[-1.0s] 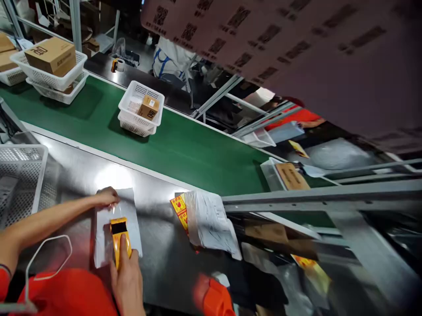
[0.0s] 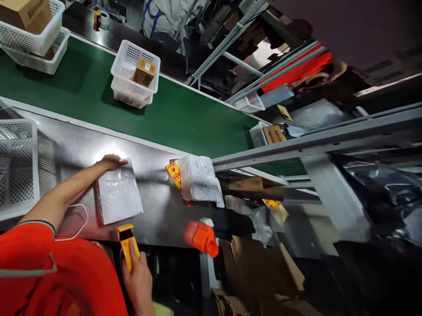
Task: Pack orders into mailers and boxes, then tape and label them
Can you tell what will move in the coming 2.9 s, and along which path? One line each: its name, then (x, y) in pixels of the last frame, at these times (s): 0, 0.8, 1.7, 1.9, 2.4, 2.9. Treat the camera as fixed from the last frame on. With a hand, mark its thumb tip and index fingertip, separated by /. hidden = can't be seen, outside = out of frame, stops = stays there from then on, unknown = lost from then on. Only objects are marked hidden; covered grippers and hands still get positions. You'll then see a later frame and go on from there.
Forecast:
yellow tape dispenser: (128, 245) (121, 157) (134, 148) (133, 155) (143, 155) (137, 185)
grey plastic mailer package: (119, 193) (112, 161) (115, 160) (115, 160) (122, 163) (120, 159)
left hand: (127, 164)/(117, 167) (109, 170)/(109, 143) (114, 158)/(109, 134) (116, 162)/(112, 138) (126, 170)/(114, 147) (117, 165)/(116, 137)
right hand: (127, 255)/(128, 234) (122, 161)/(120, 151) (128, 150)/(127, 145) (132, 154)/(132, 148) (147, 150)/(140, 144) (135, 195)/(139, 176)

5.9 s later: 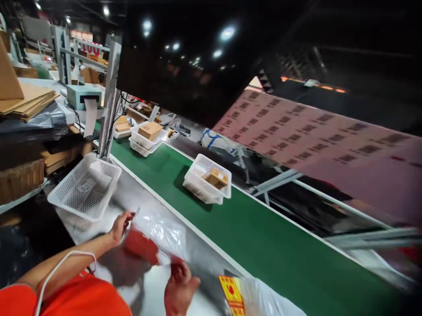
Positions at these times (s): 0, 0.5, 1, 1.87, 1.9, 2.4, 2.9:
printed shipping label: (86, 186) (97, 179) (93, 188) (136, 262) (136, 262) (134, 261) (135, 275)
left hand: (127, 210)/(136, 224) (98, 188)/(98, 188) (96, 193)/(94, 199) (148, 242)/(145, 242) (149, 243)/(145, 243) (147, 255)/(143, 257) (158, 267)/(145, 266)

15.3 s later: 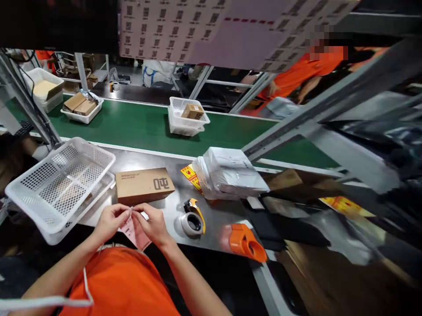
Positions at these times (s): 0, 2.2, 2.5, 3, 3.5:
printed shipping label: (136, 230) (131, 215) (138, 213) (130, 216) (131, 219)
left hand: (133, 210)/(133, 212) (136, 201)/(131, 210) (135, 202)/(128, 207) (128, 201)/(127, 206) (127, 204)/(125, 206)
right hand: (133, 212)/(130, 212) (133, 208)/(130, 208) (133, 202)/(129, 203) (128, 205)/(124, 206) (127, 206)/(125, 206)

